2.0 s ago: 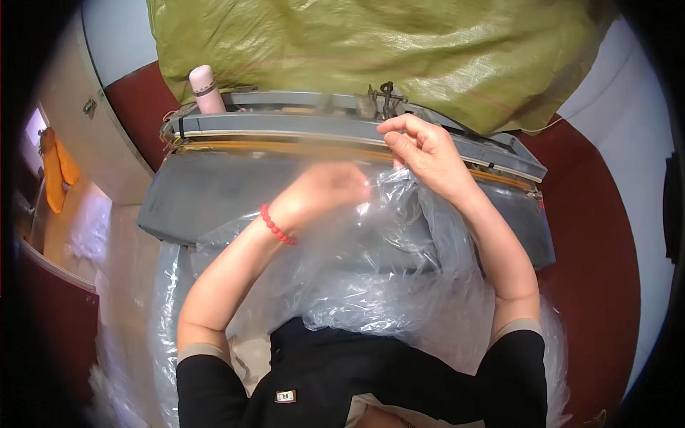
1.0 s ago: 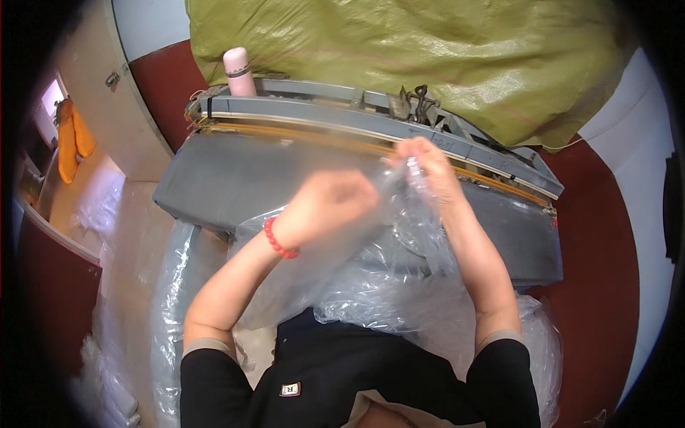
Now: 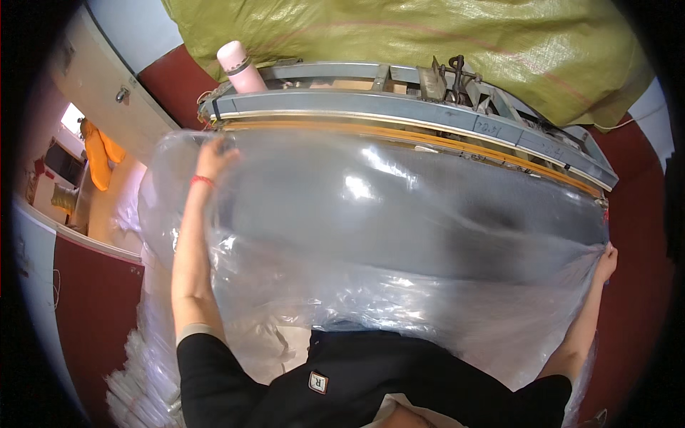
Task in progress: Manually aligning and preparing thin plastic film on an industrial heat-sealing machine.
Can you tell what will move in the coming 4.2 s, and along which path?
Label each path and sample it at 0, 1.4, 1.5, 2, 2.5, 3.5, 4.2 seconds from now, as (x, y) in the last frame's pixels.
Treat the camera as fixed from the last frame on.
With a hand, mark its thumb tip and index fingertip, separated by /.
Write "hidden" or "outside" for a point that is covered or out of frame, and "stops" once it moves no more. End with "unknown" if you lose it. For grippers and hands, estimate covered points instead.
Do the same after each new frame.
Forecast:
clear plastic film: (380, 241) (510, 275) (497, 270) (415, 266) (400, 249) (411, 254) (445, 227)
left hand: (233, 152)/(225, 138) (520, 355)/(526, 352) (449, 306)/(488, 286) (143, 221)/(140, 195) (295, 205)/(297, 169) (301, 153)/(297, 148) (252, 122)/(252, 127)
right hand: (610, 243)/(610, 247) (603, 237)/(599, 242) (604, 240)/(601, 245) (606, 241)/(604, 243) (608, 242)/(604, 248) (623, 271)/(622, 266) (592, 189)/(591, 195)

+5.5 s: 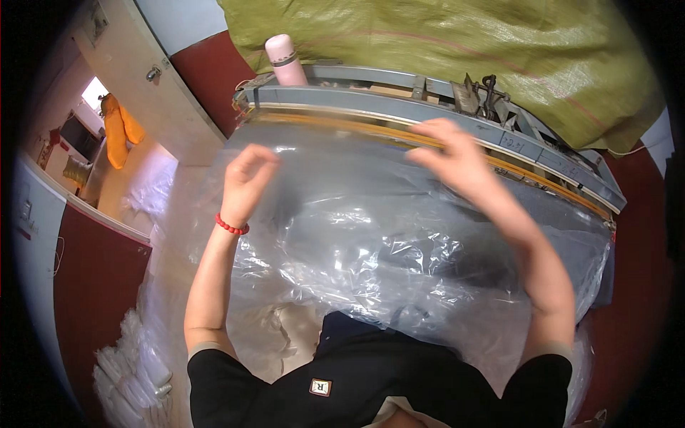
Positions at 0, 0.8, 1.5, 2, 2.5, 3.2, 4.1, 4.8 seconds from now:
clear plastic film: (385, 241) (416, 257) (385, 271) (376, 272) (386, 263) (377, 249) (382, 246) (383, 251)
left hand: (272, 165)/(273, 161) (383, 252)/(388, 252) (207, 224)/(206, 222) (183, 197)/(182, 201) (246, 183)/(248, 176) (216, 148)/(216, 145) (278, 145)/(275, 124) (265, 218)/(265, 213)
right hand: (417, 155)/(418, 130) (540, 193)/(541, 195) (611, 259)/(611, 260) (612, 268)/(612, 269) (614, 272)/(614, 275) (613, 266)/(612, 267) stops

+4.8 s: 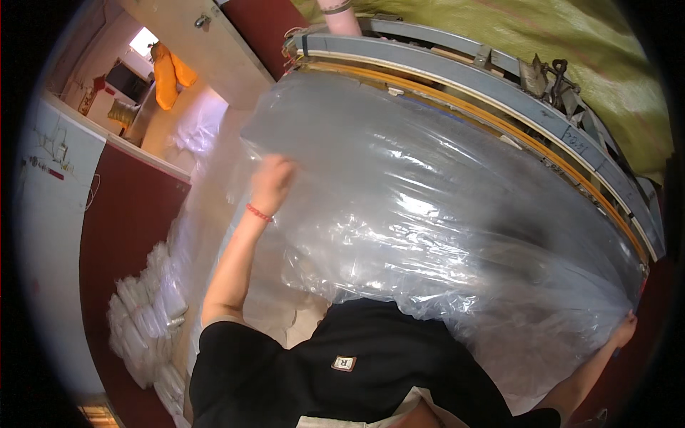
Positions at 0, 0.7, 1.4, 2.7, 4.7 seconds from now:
clear plastic film: (417, 225) (443, 219) (483, 234) (482, 226) (478, 267)
left hand: (296, 172)/(295, 167) (355, 99)/(349, 97) (304, 62)/(309, 71) (310, 75)/(310, 75) (292, 106)/(285, 93)
right hand: (632, 311)/(633, 314) (630, 330)/(628, 330) (648, 297)/(645, 292) (646, 261)/(645, 263) (627, 324)/(624, 331)

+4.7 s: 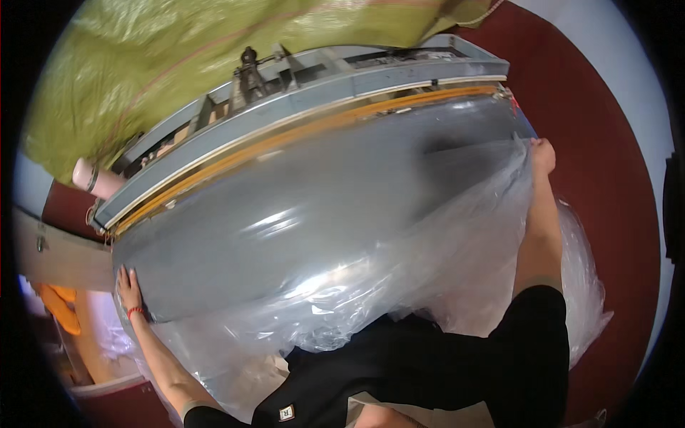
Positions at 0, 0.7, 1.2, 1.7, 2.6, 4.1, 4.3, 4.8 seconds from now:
clear plastic film: (342, 262) (412, 233) (345, 248) (315, 261) (333, 267) (326, 230) (323, 226) (297, 263)
left hand: (139, 264)/(127, 257) (426, 267)/(441, 222) (144, 277)/(164, 246) (192, 301)/(196, 300) (204, 245)/(192, 236) (131, 224)/(136, 219) (130, 219)/(144, 232) (179, 216)/(184, 220)
right hand: (540, 142)/(545, 147) (535, 138)/(540, 142) (539, 137)/(544, 139) (538, 135)/(543, 139) (559, 136)/(557, 139) (495, 88)/(498, 90) (498, 89)/(500, 91) (572, 131)/(577, 130)

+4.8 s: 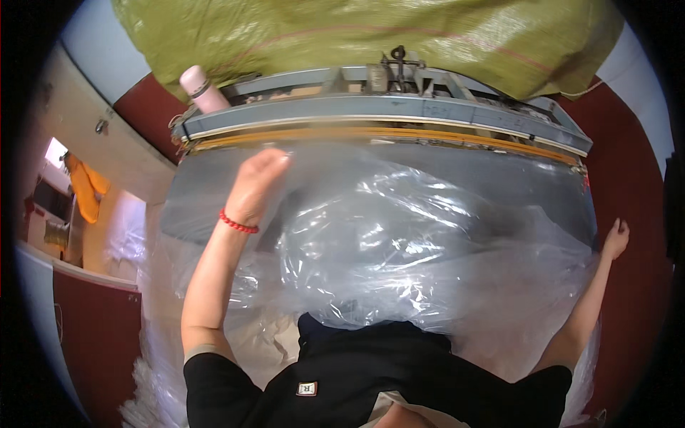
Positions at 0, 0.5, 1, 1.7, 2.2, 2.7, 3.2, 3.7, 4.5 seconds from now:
clear plastic film: (375, 241) (341, 262) (325, 264) (322, 238) (340, 242) (342, 238) (399, 248) (448, 252) (449, 260)
left hand: (285, 158)/(286, 164) (287, 195)/(282, 196) (272, 206)/(267, 205) (165, 188)/(146, 171) (193, 198)/(186, 186) (194, 208)/(179, 195) (263, 171)/(268, 173) (499, 322)/(509, 308) (508, 309)/(525, 296)
right hand: (617, 216)/(621, 218) (321, 194)/(310, 176) (308, 172)/(302, 169) (566, 183)/(565, 188) (581, 202)/(584, 204) (582, 202)/(584, 208) (578, 202)/(579, 198) (578, 201)/(578, 208) (580, 199)/(579, 205)

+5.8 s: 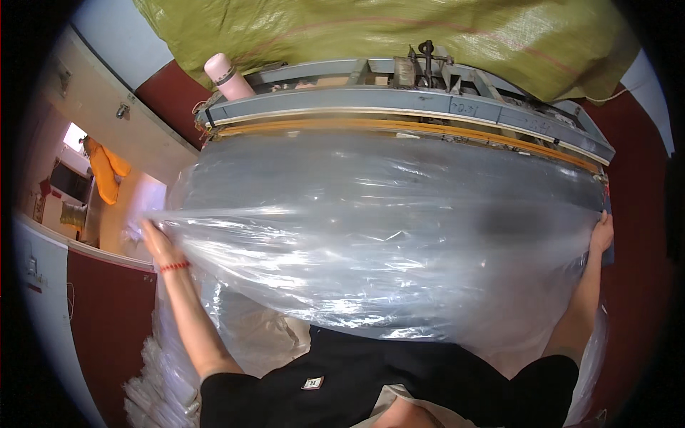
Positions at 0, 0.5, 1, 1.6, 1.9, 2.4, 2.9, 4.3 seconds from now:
clear plastic film: (375, 241) (376, 234) (379, 236) (420, 231) (421, 218) (420, 218) (375, 221) (398, 250)
left hand: (147, 212)/(156, 214) (281, 204)/(278, 178) (286, 175)/(284, 160) (250, 139)/(253, 149) (245, 132)/(246, 137) (243, 132)/(244, 135) (218, 150)/(213, 149) (292, 283)/(299, 277)
right hand: (606, 211)/(605, 216) (604, 209)/(603, 215) (611, 216)/(609, 217) (613, 191)/(613, 189) (582, 160)/(581, 165) (596, 170)/(598, 172) (440, 118)/(446, 115) (588, 218)/(588, 222)

